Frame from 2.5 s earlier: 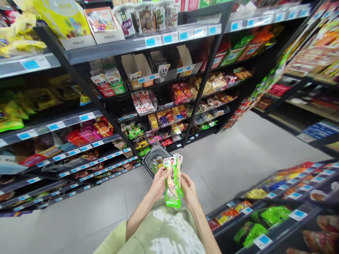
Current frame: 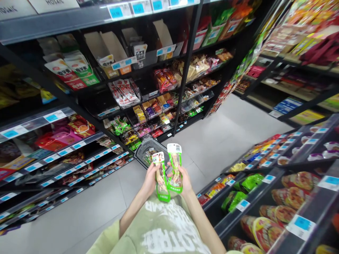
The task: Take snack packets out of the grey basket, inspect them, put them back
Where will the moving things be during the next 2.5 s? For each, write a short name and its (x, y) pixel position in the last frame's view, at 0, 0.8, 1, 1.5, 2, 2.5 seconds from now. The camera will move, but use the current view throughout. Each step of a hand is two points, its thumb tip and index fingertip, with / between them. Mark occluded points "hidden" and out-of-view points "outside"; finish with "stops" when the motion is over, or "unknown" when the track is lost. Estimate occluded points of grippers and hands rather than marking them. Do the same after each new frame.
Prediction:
left hand: (161, 165)/(161, 162) (162, 167)/(161, 161) (162, 167)/(160, 161) (162, 167)/(160, 161) (165, 172)/(162, 166) (162, 170)/(155, 158)
right hand: (177, 165)/(173, 164) (176, 170)/(172, 165) (181, 167)/(173, 165) (181, 167)/(173, 164) (181, 168)/(176, 163) (182, 164)/(174, 173)

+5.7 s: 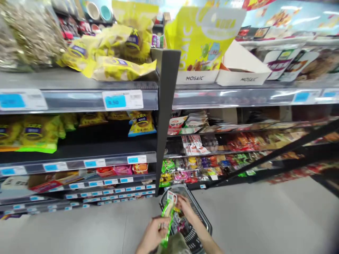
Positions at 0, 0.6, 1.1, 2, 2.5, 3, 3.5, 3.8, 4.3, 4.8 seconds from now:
green and white snack packet: (168, 217) (230, 235) outside outside outside outside outside outside outside outside
left hand: (168, 231)/(171, 220) (223, 252)/(219, 218) outside outside outside outside outside outside outside outside
right hand: (176, 195)/(174, 196) (226, 234)/(220, 230) outside outside outside outside outside outside outside outside

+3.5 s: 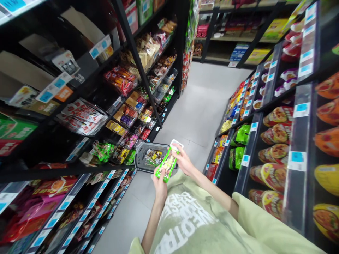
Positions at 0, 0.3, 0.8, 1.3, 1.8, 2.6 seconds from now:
right hand: (172, 153)/(172, 144) (175, 151)/(171, 145) (180, 149)/(175, 144) (177, 150)/(173, 144) (177, 149)/(173, 144) (174, 151)/(172, 144)

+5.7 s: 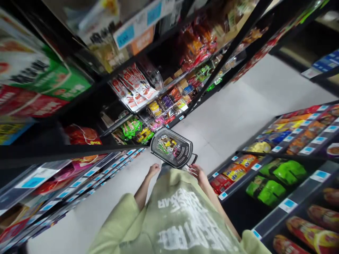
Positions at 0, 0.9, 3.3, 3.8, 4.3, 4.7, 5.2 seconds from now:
green and white snack packet: hidden hidden hidden hidden (175, 246) (167, 253) outside
green and white snack packet: hidden hidden hidden hidden hidden (192, 243) (186, 239)
left hand: (161, 167)/(161, 167) (169, 154)/(170, 154) unknown
right hand: (195, 167)/(193, 166) (200, 185)/(199, 186) unknown

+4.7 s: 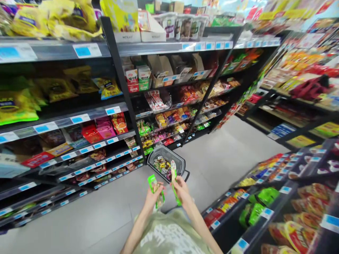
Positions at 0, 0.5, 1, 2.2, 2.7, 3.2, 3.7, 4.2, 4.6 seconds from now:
green and white snack packet: (156, 191) (161, 196) (156, 200) (154, 202) (155, 200) (156, 201) (153, 200) (149, 197) (151, 194)
green and white snack packet: (175, 183) (172, 180) (168, 190) (169, 190) (165, 187) (165, 188) (168, 188) (175, 197) (179, 196)
left hand: (162, 186)/(162, 185) (172, 196)/(169, 196) (166, 196)/(162, 192) (165, 199)/(161, 194) (166, 198)/(164, 200) (168, 199)/(165, 201) (159, 197)/(159, 188) (156, 199)/(153, 183) (158, 195)/(156, 188)
right hand: (174, 180)/(174, 181) (169, 186)/(177, 181) (169, 195)/(169, 184) (169, 201)/(169, 195) (168, 195)/(170, 193) (169, 195)/(174, 190) (169, 197)/(171, 184) (168, 203)/(170, 202) (167, 200)/(171, 199)

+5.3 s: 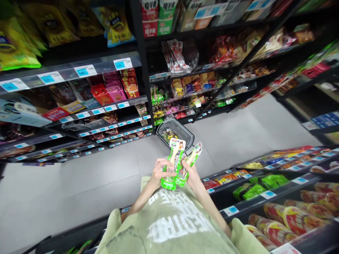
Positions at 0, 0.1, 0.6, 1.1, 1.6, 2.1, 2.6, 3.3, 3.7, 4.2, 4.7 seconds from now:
green and white snack packet: (173, 164) (173, 164) (178, 163) (175, 163) (175, 162) (173, 159) (179, 150) (182, 127) (169, 98) hidden hidden
green and white snack packet: (189, 163) (190, 162) (196, 162) (195, 162) (194, 160) (192, 158) (195, 149) (230, 133) (219, 129) (205, 123) (194, 110)
left hand: (175, 176)/(177, 175) (175, 176)/(177, 174) (171, 163)/(173, 161) (175, 169)/(172, 163) (174, 167)/(172, 162) (173, 164)/(171, 160) (181, 157)/(180, 153) (186, 128)/(182, 127) (171, 97)/(170, 98) (204, 119)/(201, 124) (199, 113)/(197, 115)
right hand: (180, 162)/(182, 161) (179, 162)/(184, 160) (183, 161)/(190, 162) (180, 161)/(188, 162) (179, 160)/(186, 161) (178, 157)/(185, 161) (183, 149)/(187, 151) (228, 137)/(224, 140) unknown

